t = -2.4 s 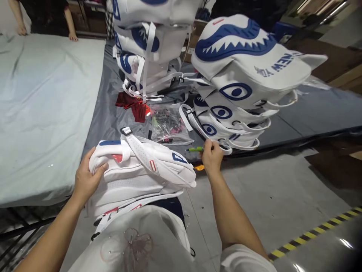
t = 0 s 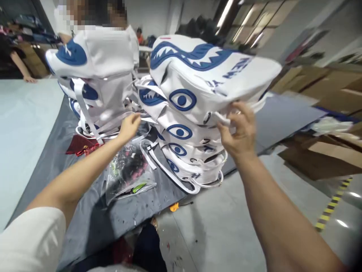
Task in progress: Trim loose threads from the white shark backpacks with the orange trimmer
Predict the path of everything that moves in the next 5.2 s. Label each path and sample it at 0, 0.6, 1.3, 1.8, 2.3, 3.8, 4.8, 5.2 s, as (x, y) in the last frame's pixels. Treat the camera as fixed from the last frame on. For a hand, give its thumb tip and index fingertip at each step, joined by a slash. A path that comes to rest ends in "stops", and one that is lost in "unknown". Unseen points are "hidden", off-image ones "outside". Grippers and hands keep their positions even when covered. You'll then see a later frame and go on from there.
white shark backpack: (209, 76) (202, 92) stops
pile of shiny red tags: (84, 147) (84, 147) (87, 150) (86, 147) (82, 150) (88, 185) stops
red hang tag with white label: hidden hidden hidden hidden hidden hidden (184, 185) (178, 193)
left hand: (139, 117)/(140, 114) (94, 174)/(96, 172) (100, 148)/(82, 150) (95, 140)/(89, 139) (83, 146)/(89, 147) unknown
right hand: (225, 118)/(229, 111) (216, 161)/(222, 146) (175, 186)/(172, 188) (154, 178)/(153, 182) (153, 177)/(154, 182) (186, 187)/(184, 181) (192, 184)/(190, 188) (193, 188)/(196, 192)

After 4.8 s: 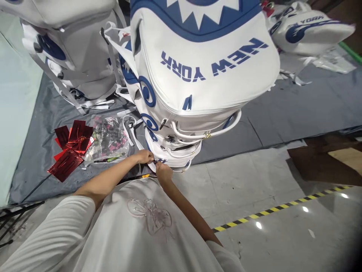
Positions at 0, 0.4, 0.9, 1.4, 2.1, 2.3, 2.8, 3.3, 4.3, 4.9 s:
red hang tag with white label: (150, 164) (140, 168) (144, 166) (142, 167) (140, 168) (137, 166) (132, 167) stops
left hand: (151, 161)/(151, 162) (148, 159)/(150, 158) (150, 164)/(153, 164) (153, 165)/(154, 167) (152, 168)/(152, 168) stops

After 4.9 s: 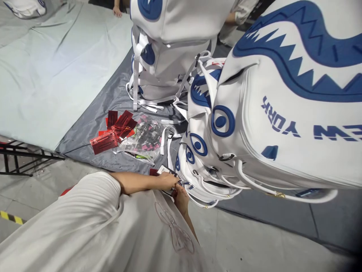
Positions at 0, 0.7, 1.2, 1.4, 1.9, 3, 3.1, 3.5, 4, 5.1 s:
red hang tag with white label: hidden hidden hidden hidden (109, 116) (172, 180) (172, 182) (178, 180) (177, 175) (178, 177)
left hand: (172, 186)/(173, 184) (173, 185)/(172, 185) (154, 151)/(157, 149) (121, 128)/(122, 126) (101, 112)/(104, 109) (190, 175)/(189, 174) (192, 175)/(189, 173) (188, 172)/(188, 167) (185, 168)/(183, 168) (193, 180)/(191, 179)
right hand: (176, 183)/(175, 186) (176, 183)/(175, 186) (178, 182)/(176, 188) (176, 182)/(175, 184) (182, 187)/(182, 185) (196, 181)/(193, 181) (195, 183)/(195, 186) (200, 182)/(197, 187) (197, 181)/(196, 184) (194, 178)/(194, 179)

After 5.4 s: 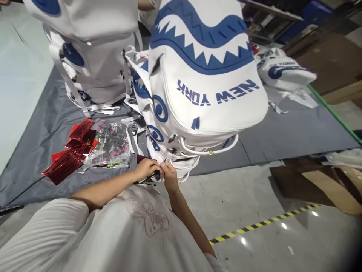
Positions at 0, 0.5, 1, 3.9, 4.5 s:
left hand: (159, 167)/(160, 169) (160, 168)/(158, 169) (162, 169)/(159, 169) (162, 166)/(161, 164) (151, 159)/(151, 153)

